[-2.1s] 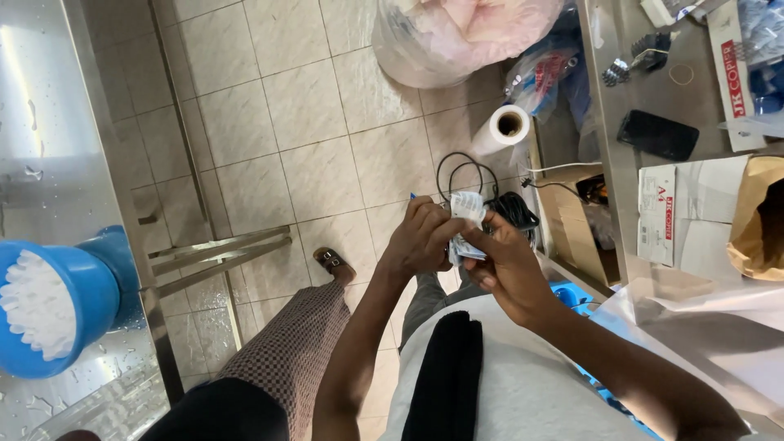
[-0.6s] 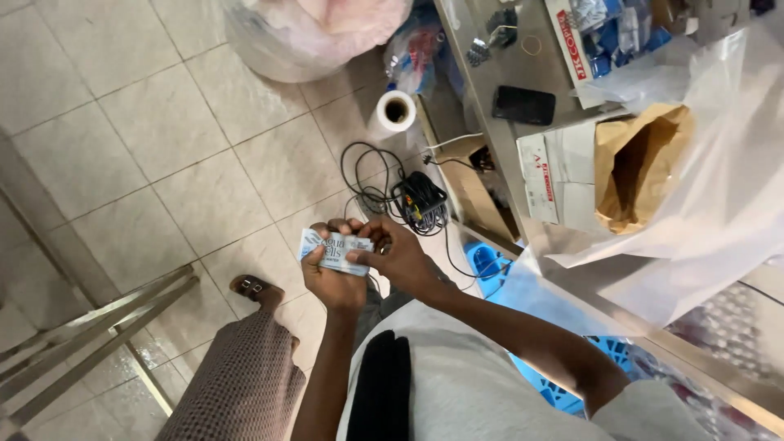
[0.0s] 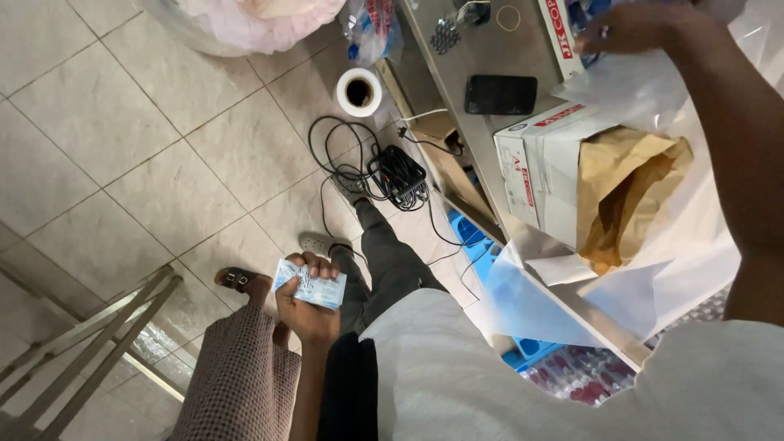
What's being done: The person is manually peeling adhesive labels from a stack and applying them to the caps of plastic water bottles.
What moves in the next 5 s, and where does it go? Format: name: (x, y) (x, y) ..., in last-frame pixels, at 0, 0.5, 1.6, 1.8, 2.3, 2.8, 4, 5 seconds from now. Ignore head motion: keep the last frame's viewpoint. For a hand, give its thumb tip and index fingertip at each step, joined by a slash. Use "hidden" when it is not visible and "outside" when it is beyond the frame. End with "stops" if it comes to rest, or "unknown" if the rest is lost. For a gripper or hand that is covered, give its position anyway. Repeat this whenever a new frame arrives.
stack of pale blue-white labels: (311, 285) (301, 260) (307, 277) (304, 277) (307, 280) (313, 274) outside outside
clear plastic sheet: (625, 89) (704, 54) (644, 74) stops
left hand: (299, 282)/(301, 270) (290, 257)/(295, 245) (300, 271)/(302, 261) (297, 272)/(299, 263) (297, 273)/(300, 263) (305, 267)/(310, 258) outside/(251, 385) outside
right hand: (581, 54)/(583, 49) (627, 89)/(642, 78) (591, 44)/(632, 1) (597, 47)/(623, 1) (599, 43)/(608, 22) (638, 27)/(646, 15) outside outside

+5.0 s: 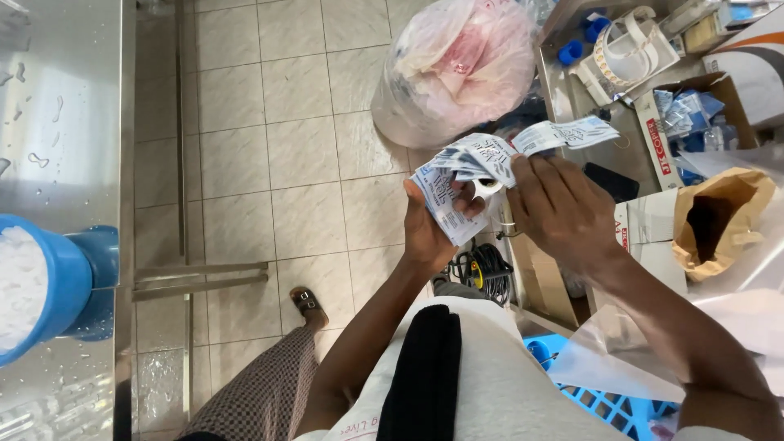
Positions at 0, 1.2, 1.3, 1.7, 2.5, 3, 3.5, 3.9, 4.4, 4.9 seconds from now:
stack of pale blue-white labels: (448, 203) (448, 224) (452, 250) (446, 303) (462, 278) (466, 273) (468, 235) (450, 247) (420, 262) (392, 256)
small bunch of Aqua Wells labels: (539, 145) (512, 234) (499, 246) (449, 243) (444, 233) (469, 220) (503, 163) (476, 208) (416, 227) hidden
left hand: (399, 182)/(454, 166) (431, 205)/(497, 222) (428, 247)/(502, 257) (452, 296)/(496, 283) (484, 259)/(500, 270) (503, 256)/(507, 266) (481, 220)/(494, 213) (460, 236)/(470, 234) (392, 242)/(427, 222) (397, 248)/(407, 221)
right hand: (507, 177)/(517, 163) (534, 280)/(511, 261) (517, 292)/(493, 277) (498, 292)/(471, 284) (499, 246)/(475, 240) (492, 212)/(485, 211) (521, 164)/(523, 162) (512, 200)/(505, 199) (453, 230)/(454, 233) (419, 275)/(419, 277)

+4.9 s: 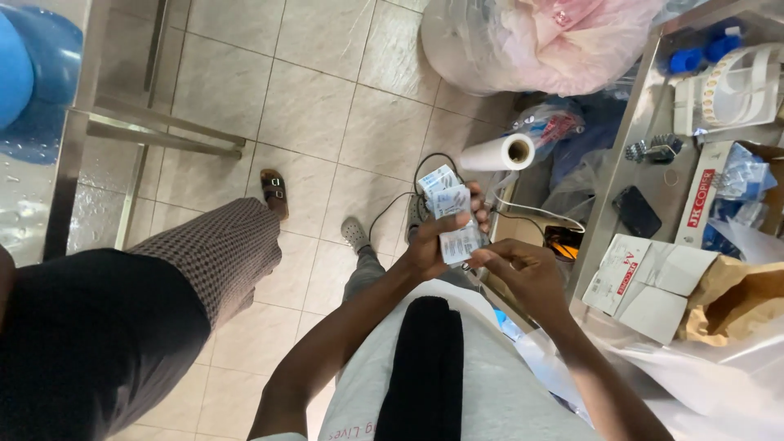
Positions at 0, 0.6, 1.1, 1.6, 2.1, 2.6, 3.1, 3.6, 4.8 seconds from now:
stack of pale blue-white labels: (452, 220) (442, 296) (435, 302) (494, 253) (532, 225) (546, 207) (553, 202) (536, 196) (515, 198)
clear plastic sheet: (750, 243) (750, 243) (750, 243) (750, 243) (750, 243) (758, 268) (769, 304) outside hidden
left hand: (463, 215)/(481, 186) (459, 304)/(480, 287) (452, 311)/(486, 294) (487, 202)/(526, 232) (531, 214)/(532, 229) (560, 201)/(560, 203) (564, 196)/(566, 199) (546, 190)/(547, 192) (524, 199)/(524, 200)
right hand: (478, 255)/(475, 255) (462, 261)/(462, 225) (500, 261)/(500, 243) (518, 237)/(517, 223) (565, 201)/(569, 191) (742, 232)/(743, 235) (744, 341)/(743, 341) (752, 231)/(749, 237) (710, 260)/(713, 263)

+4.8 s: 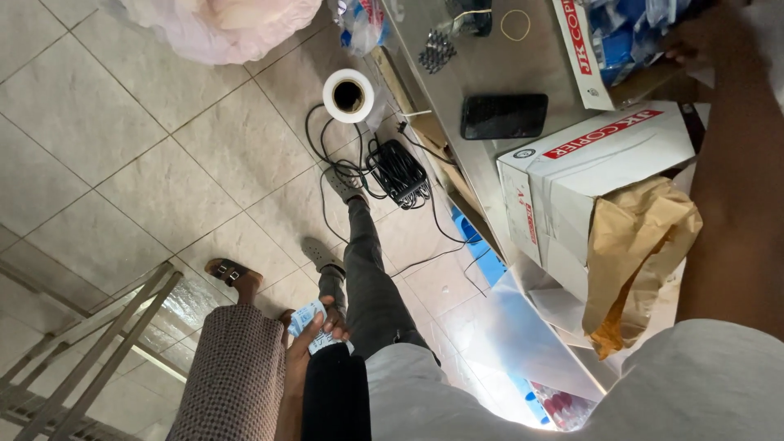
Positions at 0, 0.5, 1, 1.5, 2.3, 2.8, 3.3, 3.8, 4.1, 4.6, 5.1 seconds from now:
stack of pale blue-white labels: (314, 328) (316, 327) (320, 326) (322, 327) (329, 327) (334, 370) outside outside outside outside outside
bunch of blue and white labels: hidden hidden hidden (654, 35) (700, 35) (599, 38) outside outside outside outside outside
left hand: (324, 317)/(332, 300) (324, 314)/(333, 298) (327, 311)/(335, 296) (329, 309)/(337, 295) (334, 309)/(339, 293) (342, 350)/(351, 320) outside outside outside outside outside
right hand: (661, 40)/(668, 40) (659, 51)/(683, 37) (642, 40)/(670, 17) (651, 36)/(670, 13) (714, 36)/(736, 33) (594, 79)/(598, 92) outside outside outside outside outside

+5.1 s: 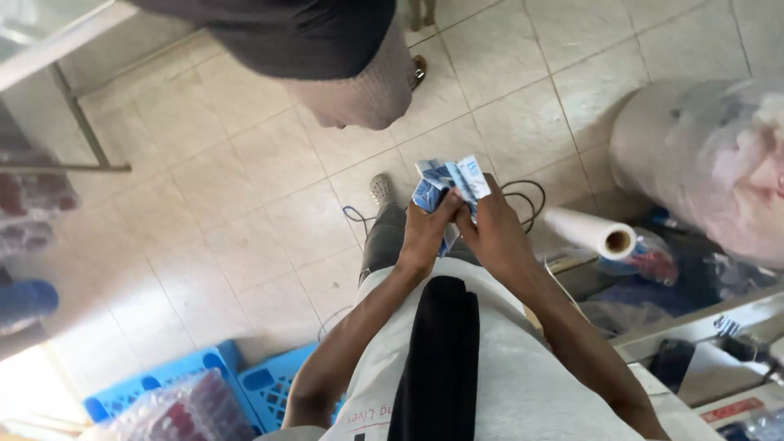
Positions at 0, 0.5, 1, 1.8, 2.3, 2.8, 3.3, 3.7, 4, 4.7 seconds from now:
stack of pale blue-white labels: (432, 211) (263, 248) (92, 297) outside outside outside outside outside outside outside
bunch of blue and white labels: (456, 181) (283, 207) (114, 249) outside outside outside outside outside outside outside
left hand: (466, 187)/(465, 196) (264, 212)/(276, 234) (83, 263)/(105, 275) outside outside outside outside outside outside outside
right hand: (454, 199)/(463, 185) (299, 225)/(294, 200) (143, 256)/(143, 239) outside outside outside outside outside outside outside

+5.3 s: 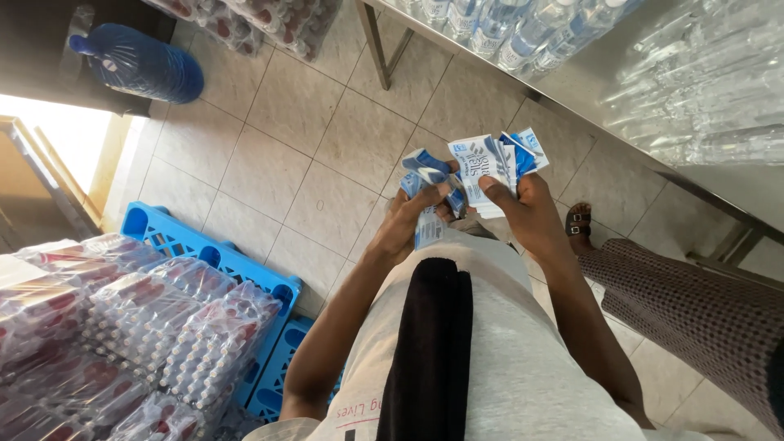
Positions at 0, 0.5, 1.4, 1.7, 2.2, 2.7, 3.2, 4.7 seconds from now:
stack of pale blue-white labels: (425, 218) (425, 199) hidden hidden hidden hidden hidden hidden
bunch of blue and white labels: (488, 169) (515, 156) (465, 174) (463, 166) (445, 152) (440, 145) (444, 141) (455, 177)
left hand: (452, 183)/(449, 193) (429, 160)/(455, 139) (426, 142)/(447, 114) (423, 137)/(443, 118) (410, 127)/(434, 105) (418, 126)/(446, 114) (403, 114)/(442, 116) (413, 130)/(450, 113)
right hand: (484, 178)/(517, 209) (503, 163)/(497, 163) (451, 185)/(460, 186) (453, 186)/(459, 181) (443, 170)/(460, 133) (453, 139)/(455, 155) (449, 124)/(468, 131) (473, 177)/(473, 188)

